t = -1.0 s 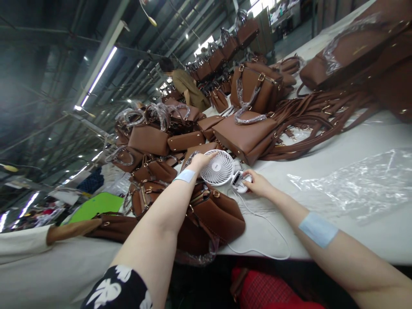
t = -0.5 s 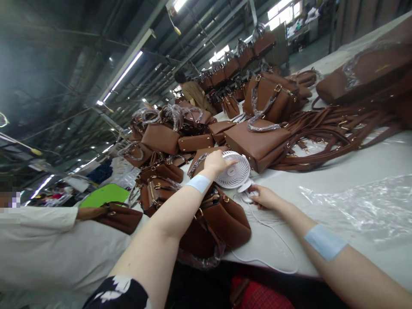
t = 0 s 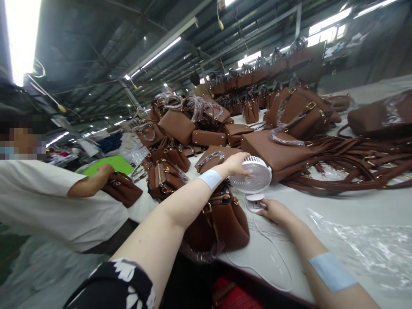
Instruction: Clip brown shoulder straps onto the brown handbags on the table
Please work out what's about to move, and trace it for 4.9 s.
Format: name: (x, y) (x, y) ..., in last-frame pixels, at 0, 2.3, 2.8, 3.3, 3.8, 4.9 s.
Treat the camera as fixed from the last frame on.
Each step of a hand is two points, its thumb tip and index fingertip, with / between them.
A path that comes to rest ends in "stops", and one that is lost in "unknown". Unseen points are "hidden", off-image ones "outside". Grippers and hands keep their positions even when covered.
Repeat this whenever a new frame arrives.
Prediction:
small white desk fan: (252, 178) (252, 175) (247, 176) (249, 176) (251, 176) (238, 177)
right hand: (259, 213)/(256, 204) (255, 209)/(256, 203) (240, 169)/(242, 156) (239, 164)/(242, 159) (241, 162)/(244, 160) (288, 249)/(284, 254)

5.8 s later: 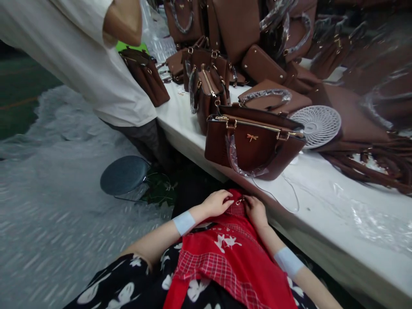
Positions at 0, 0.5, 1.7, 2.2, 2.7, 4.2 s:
brown shoulder strap with gold buckle: (239, 202) (220, 201) (166, 203) (207, 212) (213, 202) (214, 196)
left hand: (233, 201)/(233, 199) (206, 203)/(200, 212) (46, 209)/(59, 214) (197, 213)/(197, 203) (215, 206)/(213, 203) (217, 196)/(219, 199)
right hand: (244, 203)/(239, 198) (234, 207)/(234, 190) (229, 209)/(233, 210) (226, 216)/(226, 218) (220, 207)/(219, 199) (217, 201)/(216, 190)

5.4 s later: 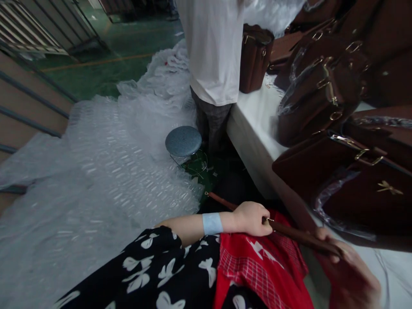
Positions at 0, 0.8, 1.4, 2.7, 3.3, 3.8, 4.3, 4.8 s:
brown shoulder strap with gold buckle: (277, 226) (302, 230) (268, 203) (268, 203) (272, 211) (283, 203) (279, 205) (274, 203)
left hand: (270, 228)/(264, 226) (269, 220)/(269, 223) (261, 200)/(260, 203) (262, 195)/(261, 199) (263, 180)/(265, 188) (270, 203)/(278, 203) (268, 193)/(281, 202) (258, 178)/(260, 180)

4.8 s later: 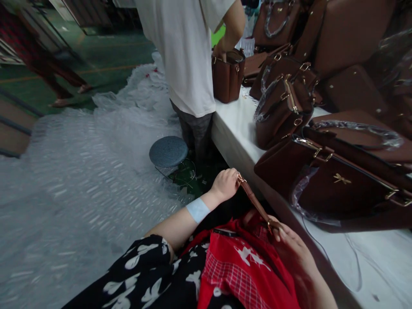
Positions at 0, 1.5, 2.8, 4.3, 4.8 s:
brown shoulder strap with gold buckle: (256, 204) (264, 210) (242, 217) (260, 233) (261, 234)
left hand: (241, 182)/(243, 183) (236, 186)/(226, 189) (231, 204)/(230, 208) (266, 241)/(265, 229) (265, 241)/(259, 230)
right hand: (280, 230)/(271, 226) (314, 233)/(310, 232) (263, 225)/(254, 222) (287, 236)/(281, 254) (269, 234)/(268, 248)

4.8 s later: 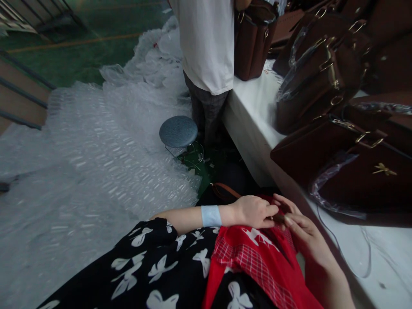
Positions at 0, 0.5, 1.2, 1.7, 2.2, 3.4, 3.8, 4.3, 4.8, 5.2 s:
brown shoulder strap with gold buckle: (274, 218) (294, 219) (284, 201) (286, 227) (274, 216) (280, 200) (297, 189) outside outside outside
left hand: (277, 225)/(271, 214) (281, 222)/(272, 211) (279, 216)/(273, 203) (281, 218)/(273, 207) (280, 228)/(274, 211) (255, 174)/(256, 181) (261, 144)/(262, 152) (410, 69)/(383, 90) (362, 108)/(338, 116) (357, 96)/(349, 104)
right hand: (284, 219)/(281, 231) (361, 232)/(351, 252) (272, 216)/(267, 208) (309, 256)/(303, 251) (285, 227)/(281, 211) (312, 220)/(304, 209) (327, 223)/(325, 214) outside outside outside

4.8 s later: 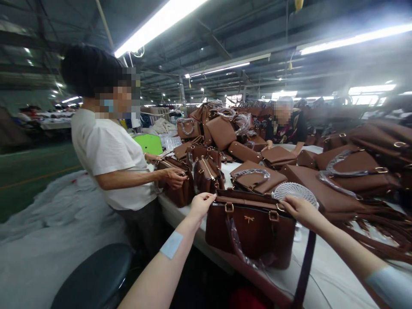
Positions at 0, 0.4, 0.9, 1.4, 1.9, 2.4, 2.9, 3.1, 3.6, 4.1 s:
brown shoulder strap with gold buckle: (261, 200) (243, 196) (225, 203) (225, 203) (223, 204) (228, 204) (258, 200) (265, 202) (262, 199) (267, 205)
left hand: (218, 195)/(216, 199) (212, 190)/(215, 192) (208, 191)/(211, 189) (209, 199)/(209, 206) (209, 201)/(210, 202) (207, 200)/(209, 202) (217, 199)/(216, 195) (221, 198)/(220, 198) (217, 191)/(224, 190) (219, 199)/(224, 192)
right hand: (281, 204)/(288, 212) (246, 188)/(246, 190) (209, 198)/(211, 201) (209, 196)/(210, 198) (209, 196)/(210, 199) (212, 197)/(212, 198) (287, 208)/(281, 203) (292, 216)/(283, 209) (294, 201)/(281, 196) (305, 220)/(288, 208)

